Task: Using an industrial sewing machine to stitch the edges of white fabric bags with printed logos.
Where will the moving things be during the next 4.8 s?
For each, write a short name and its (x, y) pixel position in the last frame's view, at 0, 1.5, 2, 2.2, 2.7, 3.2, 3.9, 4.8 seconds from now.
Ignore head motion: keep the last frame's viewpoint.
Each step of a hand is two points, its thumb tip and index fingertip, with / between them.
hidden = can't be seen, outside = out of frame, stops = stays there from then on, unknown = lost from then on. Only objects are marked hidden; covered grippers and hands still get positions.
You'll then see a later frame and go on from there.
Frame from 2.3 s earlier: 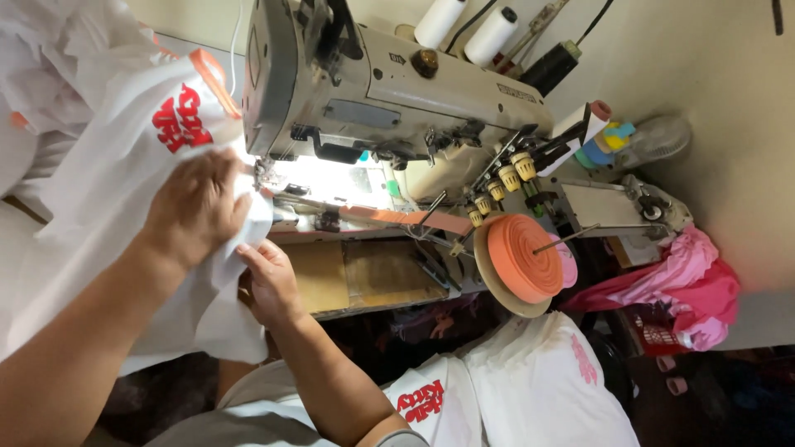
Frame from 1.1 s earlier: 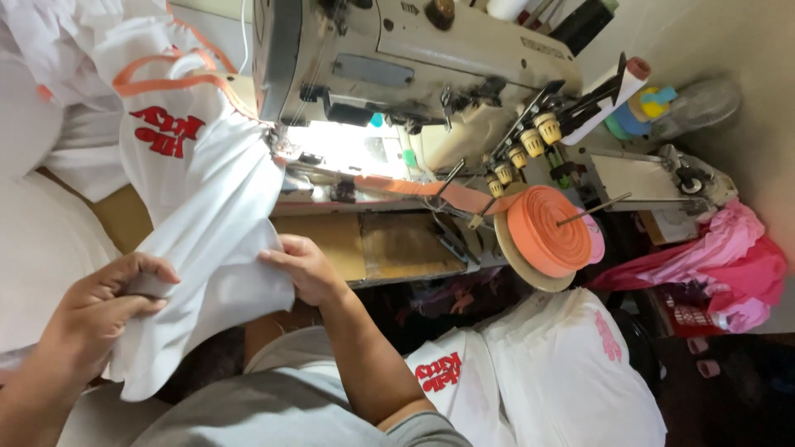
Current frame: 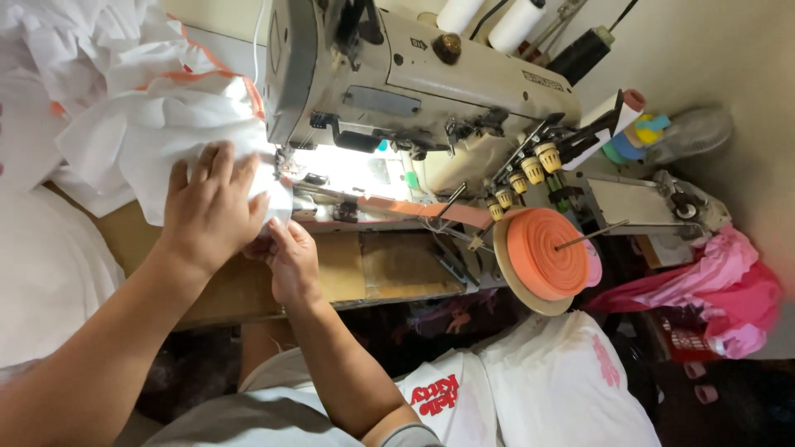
white fabric piece with red logo: (168, 137) (182, 108) (182, 108) (182, 108) (182, 108) (182, 108) (182, 108) hidden
white fabric piece with red logo: (43, 267) (130, 328) (161, 241) (180, 244) (247, 238) (232, 269) (171, 214) (172, 180)
left hand: (262, 194)/(252, 155) (112, 213)/(141, 173) (280, 212)/(287, 177) (279, 192)/(274, 162) (231, 275)/(233, 263) (177, 332)/(204, 312) (259, 212)/(266, 197) (286, 221)/(284, 208)
right hand: (270, 219)/(264, 229) (266, 222)/(258, 211) (266, 228)/(262, 232) (266, 221)/(262, 220) (279, 227)/(284, 232) (266, 248)/(255, 242) (263, 226)/(266, 226) (265, 235)/(262, 235)

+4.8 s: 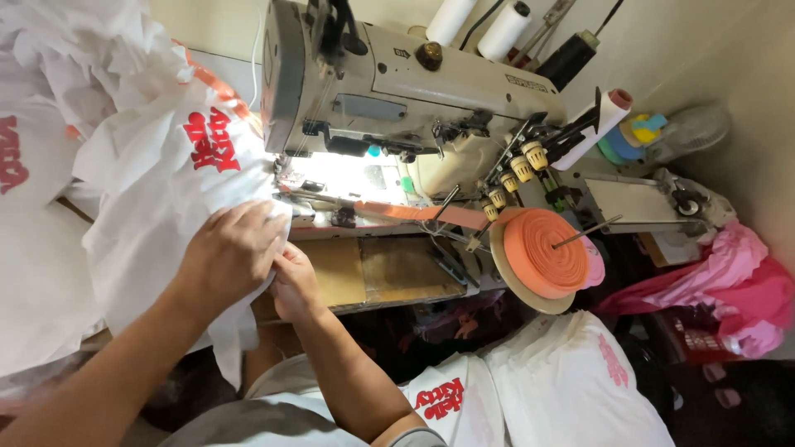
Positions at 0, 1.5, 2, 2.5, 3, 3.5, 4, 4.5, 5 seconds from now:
white fabric piece with red logo: (168, 199) (217, 189) (174, 157) (145, 142) (133, 147) stops
white fabric piece with red logo: (35, 248) (35, 248) (35, 248) (35, 248) hidden hidden outside (24, 292) (107, 274)
left hand: (280, 234)/(278, 222) (189, 148)/(199, 140) (265, 206)/(256, 169) (229, 161)/(208, 133) (39, 313)/(60, 306) outside (194, 245)/(206, 224) (265, 230)/(267, 195) (235, 183)/(222, 156)
right hand: (263, 249)/(260, 249) (265, 237)/(266, 233) (269, 225)/(269, 230) (278, 246)/(280, 255) (124, 288)/(89, 266) (71, 296)/(30, 272) (246, 207)/(222, 223) (256, 246)/(252, 246) (263, 252)/(261, 258)

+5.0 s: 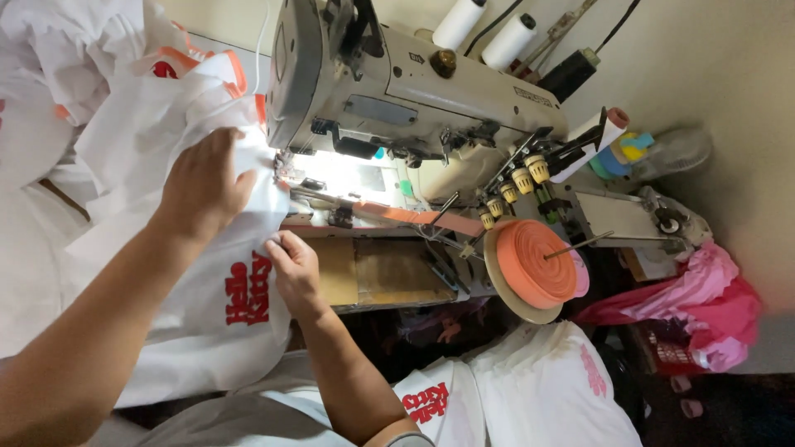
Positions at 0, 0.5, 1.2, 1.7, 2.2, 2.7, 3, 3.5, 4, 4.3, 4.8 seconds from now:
white fabric piece with red logo: (186, 261) (238, 263) (187, 228) (170, 197) (177, 192) (194, 198) (216, 198) (245, 181) (193, 148) (172, 116) (160, 130)
white fabric piece with red logo: (27, 236) (27, 236) (27, 236) (27, 236) (27, 236) (27, 236) (27, 236) (27, 236) (27, 236) (27, 236) outside
left hand: (245, 175)/(235, 148) (169, 343)/(188, 328) (240, 225)/(259, 200) (263, 188)/(258, 161) (266, 226)/(275, 201) (249, 170)/(241, 148) (216, 284)/(221, 273) (230, 153)/(234, 138) (269, 196)/(262, 161) (260, 153)/(243, 120) (36, 287)/(40, 272)
right hand: (268, 246)/(266, 251) (295, 232)/(274, 233) (253, 242)/(250, 233) (269, 225)/(260, 230) (255, 240)/(253, 246) (266, 238)/(266, 253) (278, 218)/(282, 239) (255, 232)/(255, 223) (274, 212)/(270, 220) (274, 226)/(266, 239) (248, 258)/(243, 272)

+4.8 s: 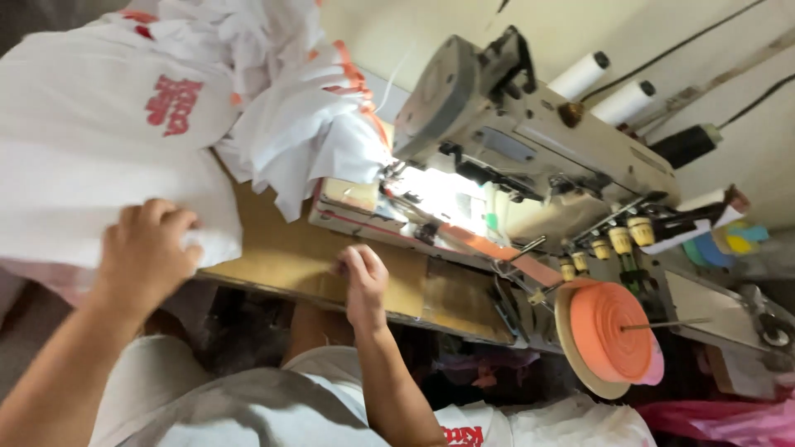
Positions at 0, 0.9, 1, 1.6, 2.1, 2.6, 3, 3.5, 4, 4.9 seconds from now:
white fabric piece with red logo: (112, 161) (218, 328) (280, 270) (292, 223) (332, 229) (372, 255) (357, 247) (332, 200) (318, 186) (330, 208)
left hand: (187, 229)/(192, 218) (158, 227)/(175, 226) (246, 174)/(260, 147) (372, 218)/(387, 191) (377, 233)/(385, 220) (283, 309)/(297, 304) (284, 250)/(307, 247) (369, 222)/(386, 198) (375, 169)/(380, 146) (359, 179)/(356, 162)
right hand: (346, 249)/(339, 260) (342, 288)/(336, 277) (382, 225)/(365, 212) (357, 232)/(354, 227) (364, 235)/(360, 233) (378, 223)/(363, 227) (389, 255)/(377, 248) (367, 228)/(363, 221) (353, 231)/(351, 229) (362, 229)/(361, 232)

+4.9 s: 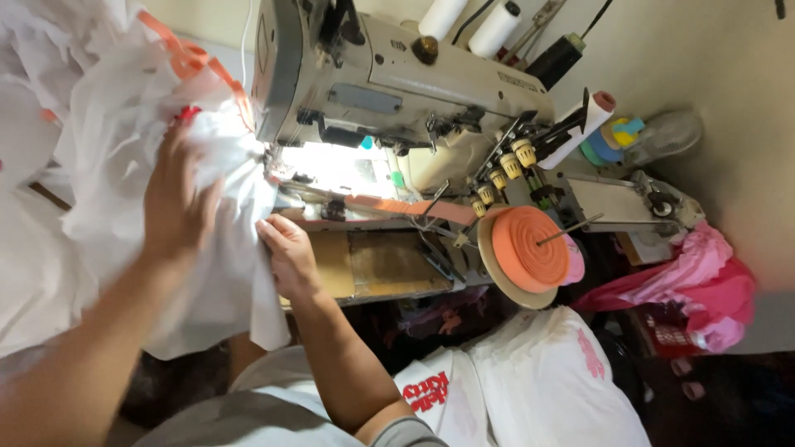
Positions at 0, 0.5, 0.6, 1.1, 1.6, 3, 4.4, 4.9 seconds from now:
white fabric piece with red logo: (193, 217) (217, 203) (217, 196) (173, 155) (135, 128) (146, 140) stops
white fabric piece with red logo: (27, 261) (27, 261) (27, 261) (27, 261) (27, 261) (109, 324) (246, 249) (227, 269)
left hand: (228, 174)/(217, 155) (174, 222)/(181, 227) (179, 178)/(179, 178) (253, 212)/(257, 180) (250, 149)/(215, 119) (109, 207)/(133, 177) (194, 307)/(201, 296) (144, 305)/(180, 298)
right hand: (259, 225)/(258, 229) (290, 235)/(283, 237) (280, 228)/(273, 227) (257, 221)/(253, 220) (266, 226)/(260, 238) (264, 206)/(255, 211) (288, 266)/(277, 261) (277, 262)/(267, 266)

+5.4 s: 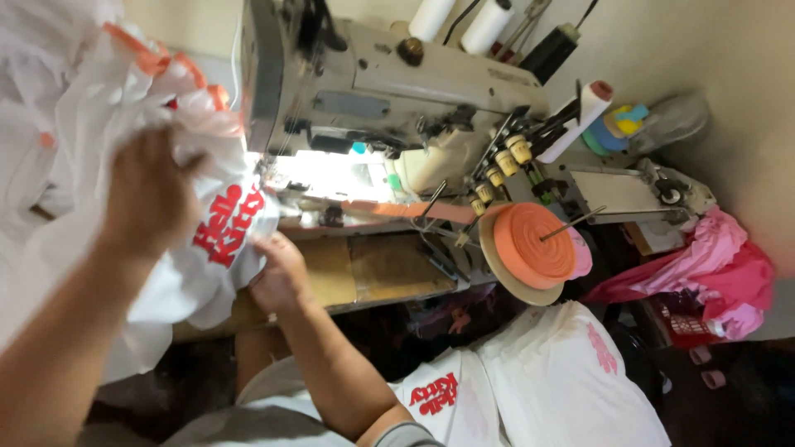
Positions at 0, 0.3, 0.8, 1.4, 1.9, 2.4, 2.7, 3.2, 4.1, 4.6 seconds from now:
white fabric piece with red logo: (186, 230) (151, 235) (146, 214) (202, 248) (179, 262) (177, 258) (143, 275) (141, 256) (200, 247) (210, 244)
left hand: (206, 163)/(196, 155) (244, 229)/(251, 198) (244, 168)/(225, 132) (177, 273)/(185, 254) (145, 263)/(131, 218) (149, 302)/(136, 216) (56, 254)/(86, 218) (257, 224)/(263, 198) (225, 218)/(217, 178) (164, 320)/(187, 299)
right hand: (252, 233)/(241, 225) (249, 242)/(241, 235) (250, 228)/(234, 232) (265, 274)/(253, 228) (248, 280)/(233, 272) (224, 265)/(242, 264) (284, 241)/(258, 245) (242, 272)/(245, 271) (266, 233)/(274, 247) (266, 231)/(276, 246)

